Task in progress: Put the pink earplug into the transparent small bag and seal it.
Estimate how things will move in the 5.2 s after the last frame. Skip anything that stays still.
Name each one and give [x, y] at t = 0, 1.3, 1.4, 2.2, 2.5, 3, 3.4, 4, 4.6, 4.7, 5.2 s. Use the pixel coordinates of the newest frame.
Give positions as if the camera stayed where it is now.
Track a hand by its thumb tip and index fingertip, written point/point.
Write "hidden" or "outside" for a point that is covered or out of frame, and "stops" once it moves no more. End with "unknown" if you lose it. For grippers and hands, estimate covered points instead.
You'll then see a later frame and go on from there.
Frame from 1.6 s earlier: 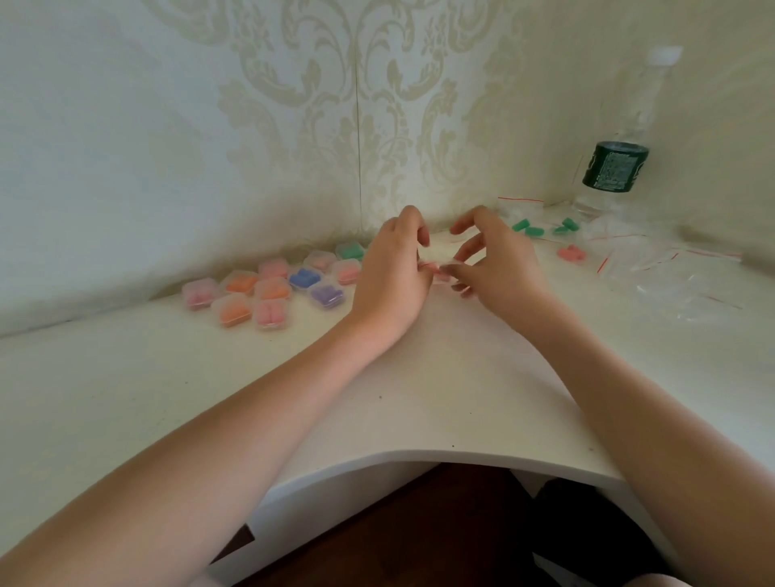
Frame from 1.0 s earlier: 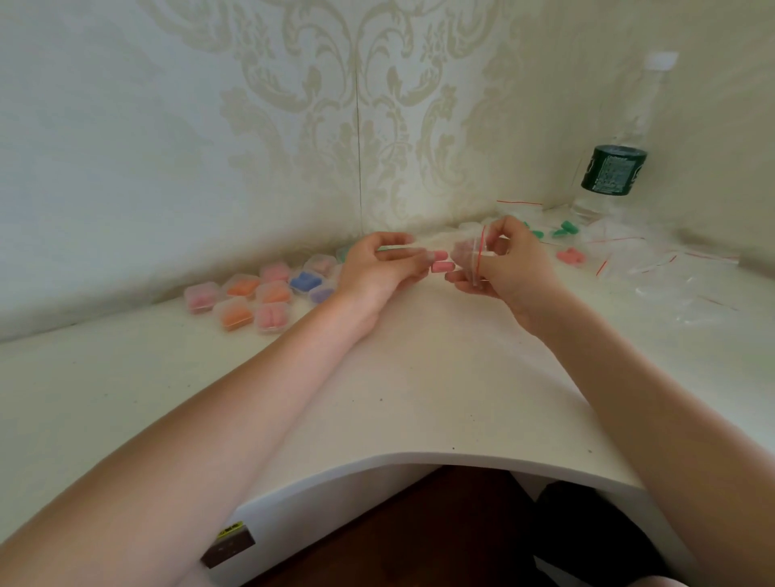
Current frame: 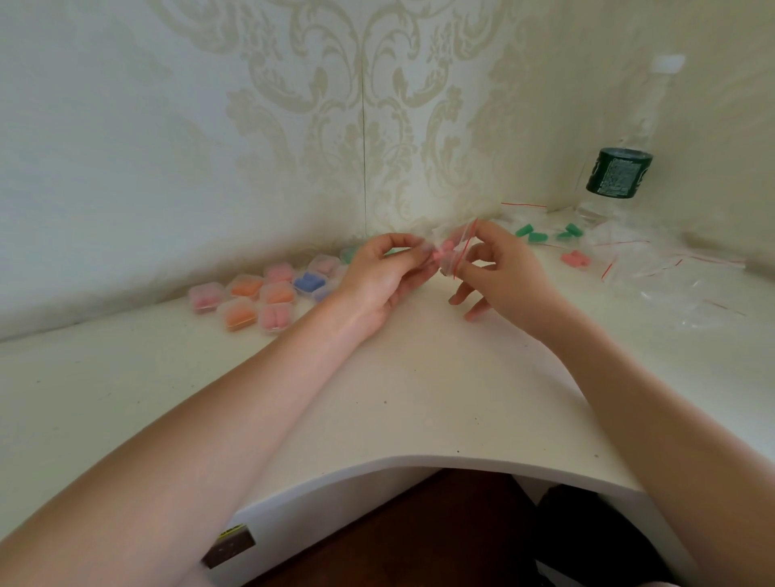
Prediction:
small clear zip bag: [451, 251] [443, 255] [441, 255] [445, 257] [447, 250] [418, 235] [457, 233] stops
pair of pink earplugs: [443, 251] [462, 258] [463, 259] hidden hidden hidden hidden hidden [495, 240] [503, 253] hidden
small clear plastic case: hidden hidden hidden [476, 231] [476, 231] [476, 231] [476, 231] [494, 227] [459, 238] [466, 249] [448, 255]
left hand: [429, 251]/[421, 244] [430, 256]/[411, 247] [428, 253]/[411, 245] [442, 258]/[431, 251] [418, 250]/[423, 241] [374, 252]/[384, 231] [409, 265]/[438, 241] [419, 266]/[422, 250] [441, 218]/[461, 235] [461, 243]/[471, 248] [459, 276]/[445, 242]
right hand: [441, 257]/[446, 249] [445, 257]/[443, 259] [438, 254]/[449, 266] [441, 266]/[445, 271] [451, 264]/[453, 266] [470, 254]/[471, 261] [490, 254]/[470, 255] [483, 229]/[506, 228] [449, 254]/[444, 215] [454, 265]/[446, 222] [461, 249]/[449, 266]

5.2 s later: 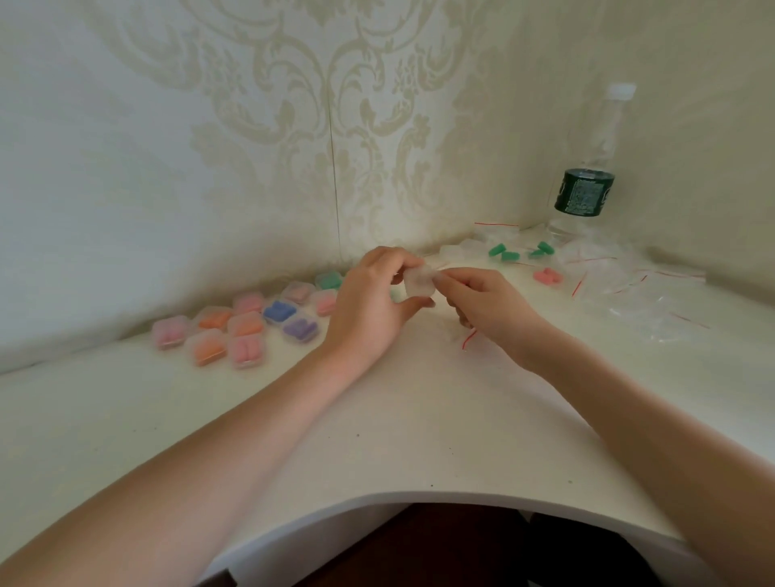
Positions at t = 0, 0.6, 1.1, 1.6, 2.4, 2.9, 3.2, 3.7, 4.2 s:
pair of pink earplugs: hidden hidden [484, 266] [435, 282] [474, 282] [439, 295] [433, 286] [426, 302] [437, 303]
small clear plastic case: [419, 281] [430, 276] [434, 293] [420, 293] [434, 291] [436, 302] [434, 304] [425, 301] [436, 302]
left hand: [433, 300]/[417, 266] [445, 295]/[430, 264] [441, 293]/[410, 284] [418, 283]/[428, 277] [431, 270]/[451, 282] [436, 293]/[442, 284] [435, 290]/[439, 288] [418, 279]/[437, 287] [434, 295]/[446, 291]
right hand: [433, 274]/[422, 291] [448, 267]/[430, 291] [487, 255]/[450, 252] [422, 276]/[424, 277] [433, 283]/[430, 281] [478, 262]/[463, 242] [421, 277]/[423, 238] [423, 302]/[429, 283] [440, 289]/[429, 287]

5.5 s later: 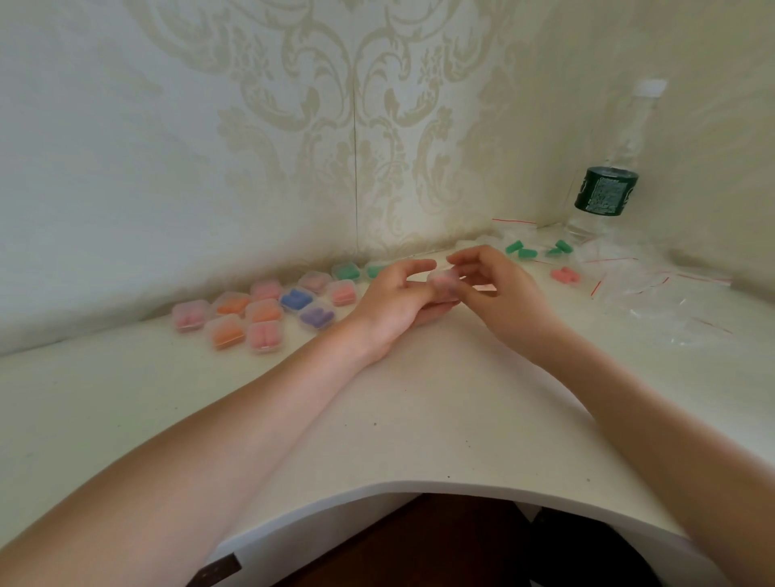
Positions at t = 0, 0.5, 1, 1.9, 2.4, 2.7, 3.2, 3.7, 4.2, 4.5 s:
pair of pink earplugs: [444, 286] hidden hidden [381, 301] stops
small clear plastic case: [444, 286] [408, 287] [399, 291] [382, 298] stops
small clear zip bag: hidden [473, 309] [505, 246] [509, 277] [443, 292] [438, 286] [489, 266] [484, 272] [477, 272] [462, 276]
pair of pink earplugs: hidden hidden [518, 258] [511, 276] [434, 263] [407, 258] hidden hidden hidden hidden
left hand: [446, 289]/[436, 268] [404, 272]/[403, 273] [427, 299]/[447, 287] [498, 261]/[495, 279] [423, 234]/[433, 251] [429, 247]/[423, 245] [499, 279]/[485, 261] [470, 270]/[478, 288] [472, 274]/[473, 281] [453, 262]/[457, 281]
right hand: [443, 275]/[448, 256] [454, 318]/[445, 301] [565, 233]/[547, 226] [529, 265]/[506, 246] [455, 299]/[458, 297] [463, 282]/[455, 283] [479, 251]/[484, 268] [474, 257]/[481, 278] [476, 251]/[479, 284] [465, 259]/[465, 288]

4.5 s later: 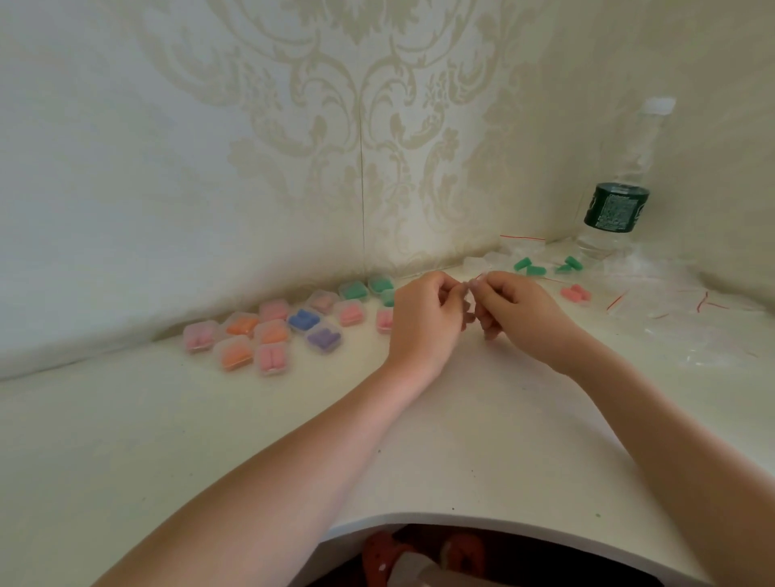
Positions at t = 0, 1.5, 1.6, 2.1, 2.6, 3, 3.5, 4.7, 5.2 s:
small clear zip bag: [469, 297] [482, 298] [486, 294] [538, 291] [523, 290] [506, 299] [493, 308] [484, 311] [480, 306]
pair of pink earplugs: hidden [477, 292] [487, 292] [533, 291] [515, 291] [494, 301] [485, 306] [459, 307] [459, 309]
small clear plastic case: [473, 264] [473, 264] [473, 264] [484, 259] [490, 325] [468, 337] [473, 318] [436, 289] [435, 313]
left hand: [459, 283]/[463, 302] [467, 290]/[462, 293] [481, 298]/[475, 299] [469, 270]/[483, 241] [512, 339]/[503, 315] [473, 353]/[478, 319] [480, 337]/[480, 300] [456, 294]/[454, 277] [457, 296]/[448, 310]
right hand: [471, 280]/[471, 309] [511, 299]/[469, 289] [510, 304]/[473, 296] [562, 297]/[530, 290] [541, 294]/[518, 301] [517, 303]/[499, 305] [504, 310]/[491, 319] [538, 297]/[531, 286] [485, 304]/[481, 321]

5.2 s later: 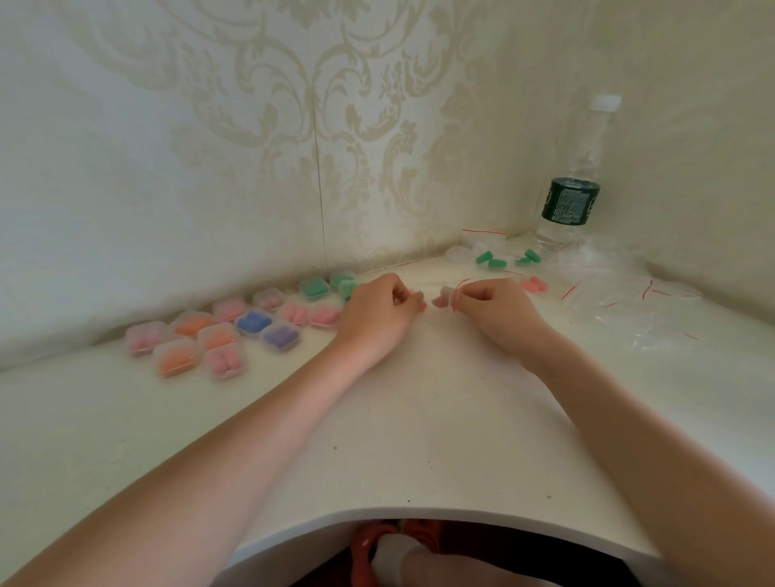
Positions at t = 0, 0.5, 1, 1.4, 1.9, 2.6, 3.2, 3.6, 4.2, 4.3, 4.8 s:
small clear zip bag: [441, 299] [433, 290] [432, 283] [435, 285] [434, 282] [428, 275] hidden hidden hidden hidden hidden
pair of pink earplugs: [420, 303] [408, 284] [404, 274] [415, 281] [429, 278] [473, 265] hidden hidden hidden hidden [454, 307]
small clear plastic case: [394, 307] [394, 330] [394, 330] [394, 330] [394, 330] [394, 330] [394, 330] [397, 308] [420, 298] stops
left hand: [418, 289]/[409, 303] [412, 271]/[398, 265] [386, 251]/[387, 263] [403, 264]/[377, 253] [394, 269]/[382, 261] [384, 268]/[398, 264] [410, 302]/[425, 284] [408, 328]/[409, 291] [429, 314]/[426, 272] [427, 311]/[423, 271] [433, 307]/[417, 253]
right hand: [446, 297]/[441, 313] [425, 295]/[417, 266] [442, 302]/[421, 273] [425, 286]/[422, 270] [419, 282]/[423, 280] [475, 271]/[465, 266] [487, 291]/[459, 295] [445, 282]/[427, 293] [421, 281]/[420, 300] [424, 284]/[421, 305] [417, 295]/[403, 282]

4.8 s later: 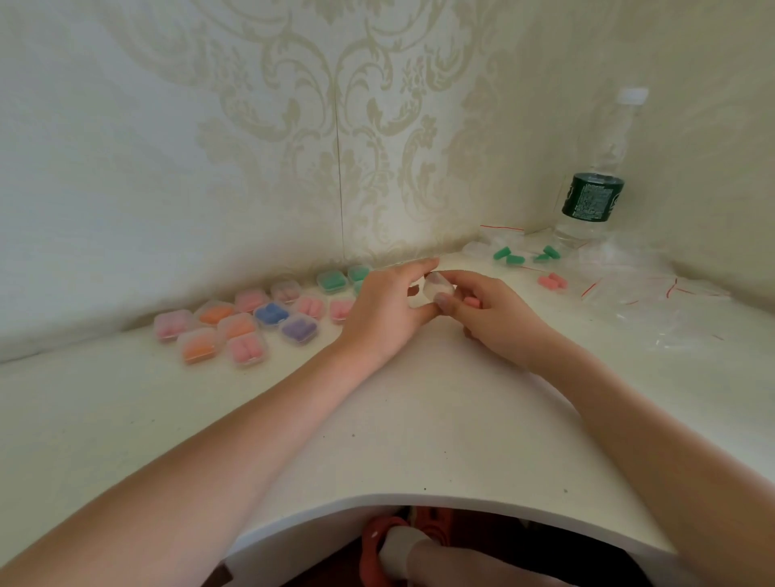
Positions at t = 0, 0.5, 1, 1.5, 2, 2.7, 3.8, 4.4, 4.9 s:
pair of pink earplugs: [471, 301] [475, 287] [480, 273] [484, 258] [476, 263] [460, 287] [445, 296] [443, 294] [451, 281]
small clear plastic case: [438, 287] [438, 293] [442, 295] [416, 280] [436, 298] [437, 297] [444, 294] [444, 295] [451, 282]
left hand: [450, 301]/[435, 247] [439, 305]/[439, 269] [438, 292]/[429, 280] [420, 283]/[414, 270] [433, 288]/[431, 293] [439, 283]/[446, 288] [446, 289]/[457, 289] [447, 302]/[451, 289] [456, 308]/[460, 276]
right hand: [435, 289]/[421, 276] [448, 276]/[428, 291] [474, 267]/[451, 288] [465, 257]/[467, 237] [455, 259]/[475, 254] [434, 295]/[438, 293] [443, 278]/[452, 291] [470, 279]/[453, 251] [446, 273]/[442, 276]

